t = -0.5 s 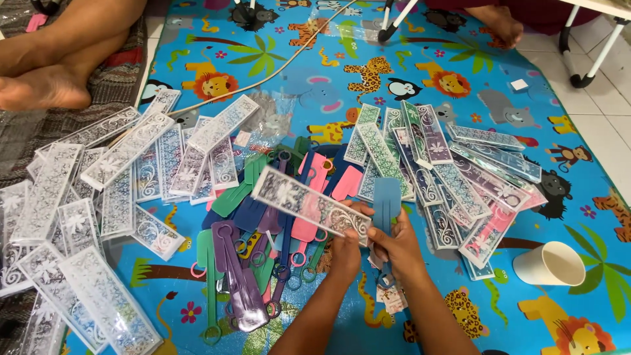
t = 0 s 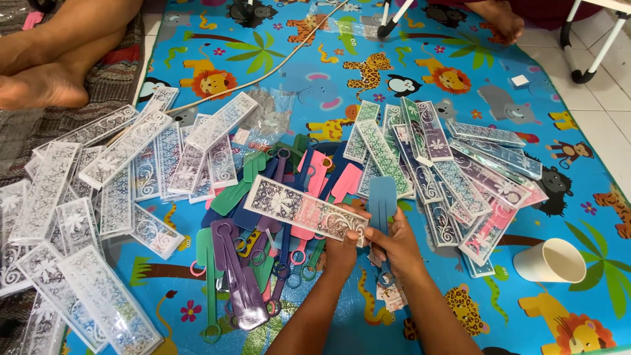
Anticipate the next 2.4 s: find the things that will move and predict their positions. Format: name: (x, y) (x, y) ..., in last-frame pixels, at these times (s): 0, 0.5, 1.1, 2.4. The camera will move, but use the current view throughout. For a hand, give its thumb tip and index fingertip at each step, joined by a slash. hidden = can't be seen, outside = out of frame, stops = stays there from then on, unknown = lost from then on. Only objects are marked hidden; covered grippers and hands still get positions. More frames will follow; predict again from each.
clear packet with white floral lace pattern: (308, 210) (354, 219) (382, 260) (319, 195)
light blue plastic handle with ring end: (382, 216) (410, 203) (441, 200) (397, 214)
left hand: (364, 228)/(363, 203) (371, 231)/(375, 220) (373, 272)/(399, 257) (368, 233)/(354, 191)
right hand: (366, 229)/(375, 201) (402, 210)/(407, 195) (437, 211)/(443, 184) (377, 220)/(373, 217)

